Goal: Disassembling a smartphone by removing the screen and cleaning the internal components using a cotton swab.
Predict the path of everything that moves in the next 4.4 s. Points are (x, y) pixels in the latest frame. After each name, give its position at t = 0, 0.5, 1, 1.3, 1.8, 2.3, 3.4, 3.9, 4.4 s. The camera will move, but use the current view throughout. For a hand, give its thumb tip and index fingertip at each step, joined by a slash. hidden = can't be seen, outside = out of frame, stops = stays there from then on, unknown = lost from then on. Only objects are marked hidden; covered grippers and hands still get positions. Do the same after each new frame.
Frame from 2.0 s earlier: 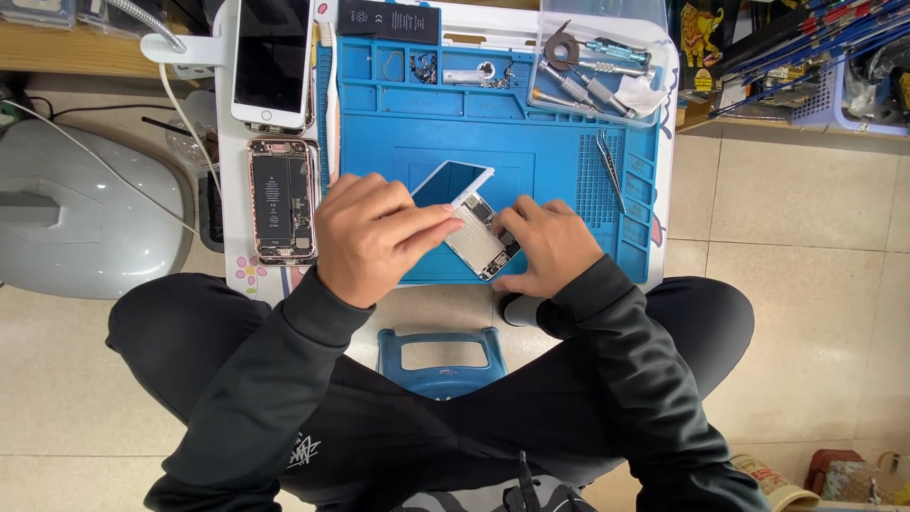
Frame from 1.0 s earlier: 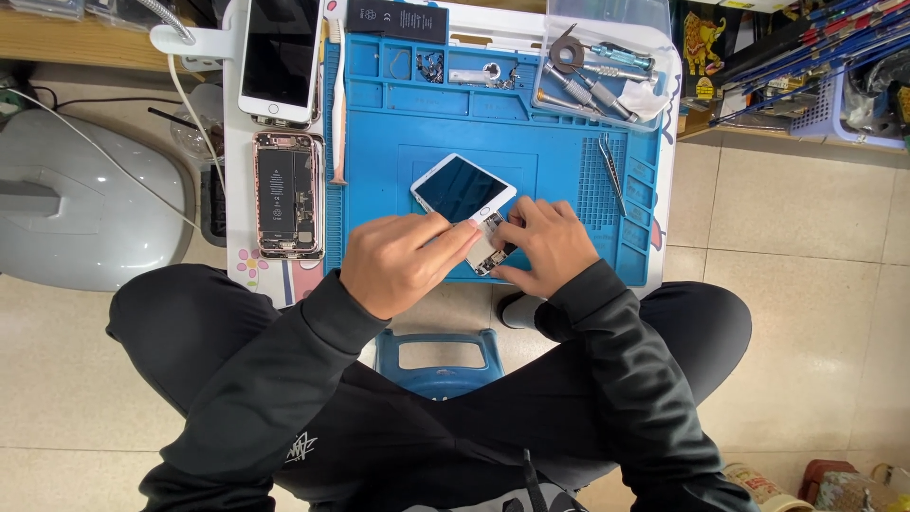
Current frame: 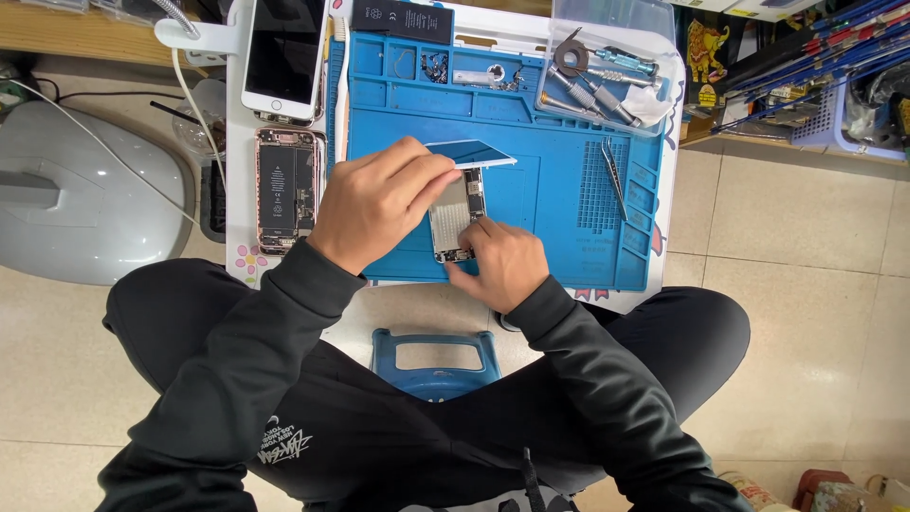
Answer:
white phone screen assembly: (466, 154) (505, 174) (515, 157) stops
open silver phone body without battery: (456, 213) (479, 229) (485, 215) (480, 208) stops
curved metal tweezers: (614, 179) (614, 179) (614, 179) (614, 179) (607, 171) (550, 185) (536, 184) stops
left hand: (453, 168)/(452, 172) (495, 184)/(489, 189) (492, 157)/(489, 165) (489, 166)/(494, 166) (482, 173)/(499, 161) (482, 154)/(501, 139) (476, 163)/(508, 148) (472, 161)/(506, 144) (469, 154)/(502, 139)
right hand: (447, 261)/(470, 251) (446, 268)/(474, 262) (486, 269)/(495, 257) (492, 258)/(495, 243) (604, 167)/(611, 164) (539, 181)/(539, 184) (523, 181)/(522, 181) stops

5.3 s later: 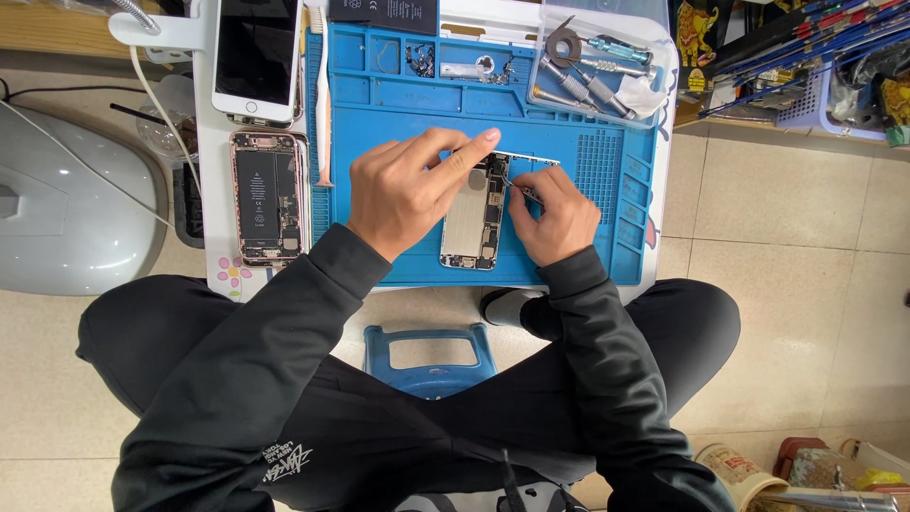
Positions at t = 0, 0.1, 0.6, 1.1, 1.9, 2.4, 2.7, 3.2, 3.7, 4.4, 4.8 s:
white phone screen assembly: (510, 155) (510, 156) (512, 155) (512, 153) (512, 154) (510, 154) (511, 153) (512, 147) (514, 143) (513, 134) (505, 143)
left hand: (463, 151)/(499, 136) (463, 151)/(500, 135) (465, 151)/(500, 135) (465, 150)/(498, 132) (464, 148)/(497, 133) (465, 146)/(498, 131) (467, 147)/(499, 132) (467, 143)/(499, 124) (473, 129)/(495, 109) (481, 117)/(496, 92) (476, 119)/(491, 106)

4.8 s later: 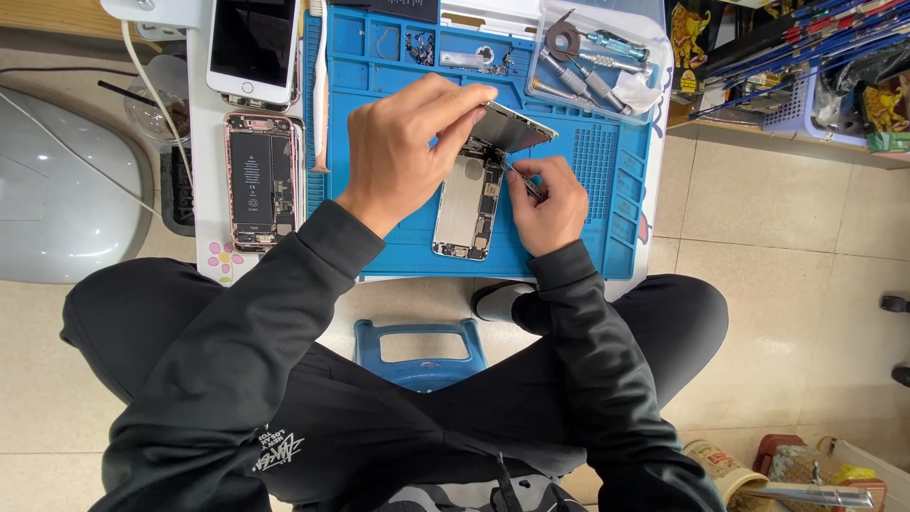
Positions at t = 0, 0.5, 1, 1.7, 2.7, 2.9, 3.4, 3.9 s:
white phone screen assembly: (508, 128) (492, 100) (475, 88) (488, 102) (481, 158) (505, 164) (573, 209) (596, 167)
curved metal tweezers: (532, 186) (563, 186) (580, 189) hidden hidden hidden (582, 180) (582, 180)
left hand: (479, 104)/(494, 90) (443, 77)/(452, 66) (416, 78)/(409, 55) (428, 98)/(417, 72) (413, 176)/(415, 175) (436, 183)/(440, 187) (503, 228)/(481, 171) (491, 220)/(450, 148)
right hand: (513, 171)/(514, 169) (543, 168)/(542, 166) (551, 157)/(543, 148) (549, 164)/(549, 157) (554, 167)/(554, 163) (567, 165)/(575, 158) (656, 220)/(661, 217) (654, 183)/(652, 192)

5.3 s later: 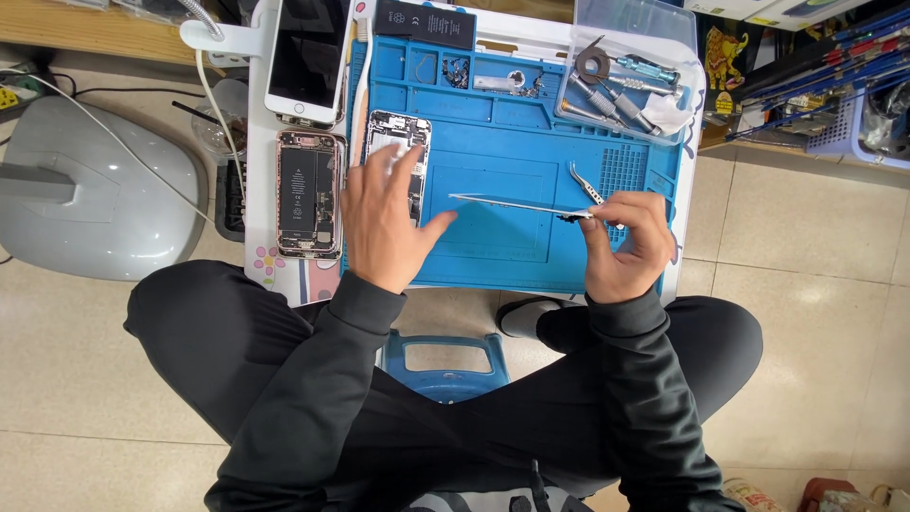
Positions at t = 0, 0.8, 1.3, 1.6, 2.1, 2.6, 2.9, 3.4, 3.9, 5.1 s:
white phone screen assembly: (522, 205) (667, 154) (519, 185) (483, 203) (383, 188) (382, 185) (382, 185) (394, 183) (394, 180) (385, 181)
white and peach toothbrush: (361, 97) (360, 95) (363, 91) (368, 90) (314, 70) (384, 104) (536, 171) (554, 212) (486, 274) (541, 214)
left hand: (447, 214)/(417, 149) (348, 171)/(364, 136) (362, 142)/(351, 111) (368, 142)/(354, 123) (305, 141)/(293, 126) (370, 171)/(362, 158) (500, 267)/(501, 232) (403, 261)/(417, 171) (395, 247)/(401, 166) (394, 247)/(395, 163)
right hand: (588, 208)/(590, 213) (729, 180)/(735, 185) (592, 186)/(592, 186) (549, 180)/(557, 178) (388, 121)/(384, 124) (425, 103)/(400, 109) (536, 198)/(529, 179) (558, 226)/(559, 217) (490, 274)/(482, 275) (547, 223)/(537, 222)

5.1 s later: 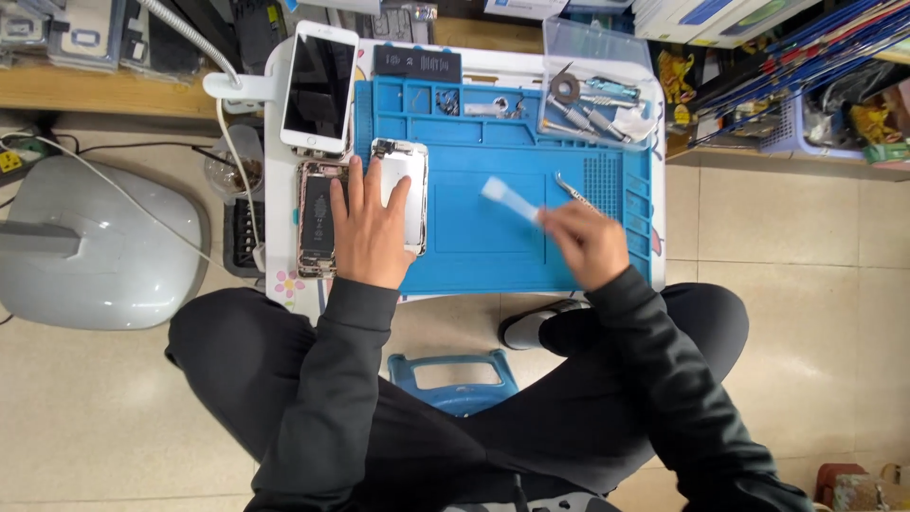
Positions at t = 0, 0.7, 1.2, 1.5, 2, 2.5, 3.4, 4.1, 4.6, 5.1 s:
white and peach toothbrush: (540, 216) (524, 302) (520, 250) (504, 270) (436, 330) (439, 304) (576, 272) (584, 231) (585, 205) (576, 207)
left hand: (409, 259)/(405, 182) (410, 258)/(411, 181) (408, 258)/(409, 181) (411, 259)/(409, 180) (404, 244)/(403, 172) (398, 228)/(398, 169) (415, 232)/(417, 181) (427, 233)/(426, 184) (426, 234)/(428, 184) (427, 229)/(419, 182)
right hand: (547, 223)/(538, 223) (529, 306)/(516, 300) (527, 254)/(516, 248) (512, 280)/(502, 270) (448, 338)/(437, 326) (454, 316)/(441, 299) (579, 279)/(580, 268) (590, 232)/(584, 223) (590, 207)/(584, 197) (581, 205)/(572, 196)

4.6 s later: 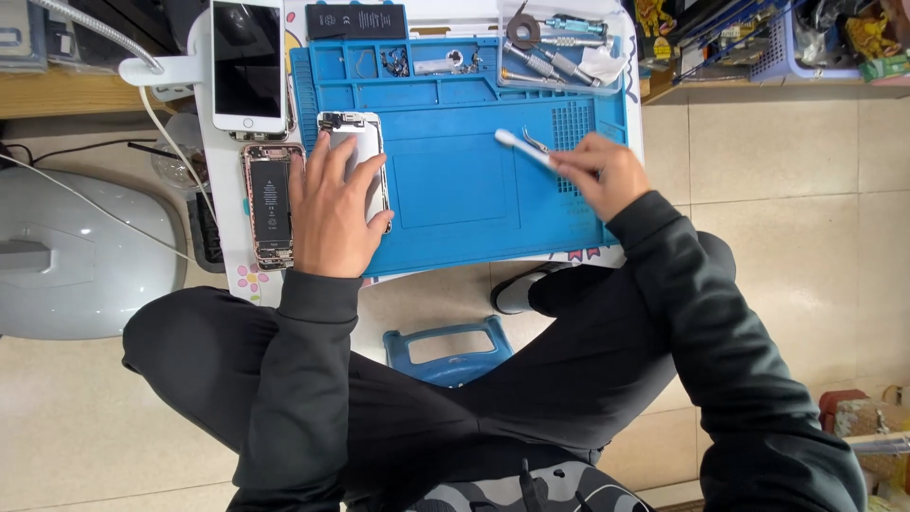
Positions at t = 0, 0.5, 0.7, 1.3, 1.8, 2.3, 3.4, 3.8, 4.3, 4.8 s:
white phone screen assembly: (355, 172) (356, 174) (358, 173) (357, 172) (358, 173) (357, 171) (355, 165) (349, 156) stops
curved metal tweezers: (542, 145) (542, 145) (542, 145) (553, 157) (600, 148) (604, 156) stops
white and peach toothbrush: (553, 165) (544, 167) (540, 259) (567, 151) (588, 169) (562, 161) (509, 173) (497, 213) (511, 220) (540, 177)
left hand: (387, 214)/(380, 160) (386, 209)/(371, 159) (380, 194)/(352, 151) (395, 196)/(340, 138) (389, 193)/(334, 139) (388, 193)/(333, 136) (374, 194)/(326, 139) (366, 195)/(323, 134) (365, 198)/(333, 142) (365, 193)/(336, 133)
right hand: (558, 167)/(552, 156) (549, 166)/(539, 157) (546, 254)/(530, 255) (564, 169)/(579, 172) (586, 175)/(595, 170) (556, 172)/(563, 163) (508, 181)/(509, 173) (494, 217)/(489, 211) (507, 220)/(501, 216) (541, 179)/(538, 172)

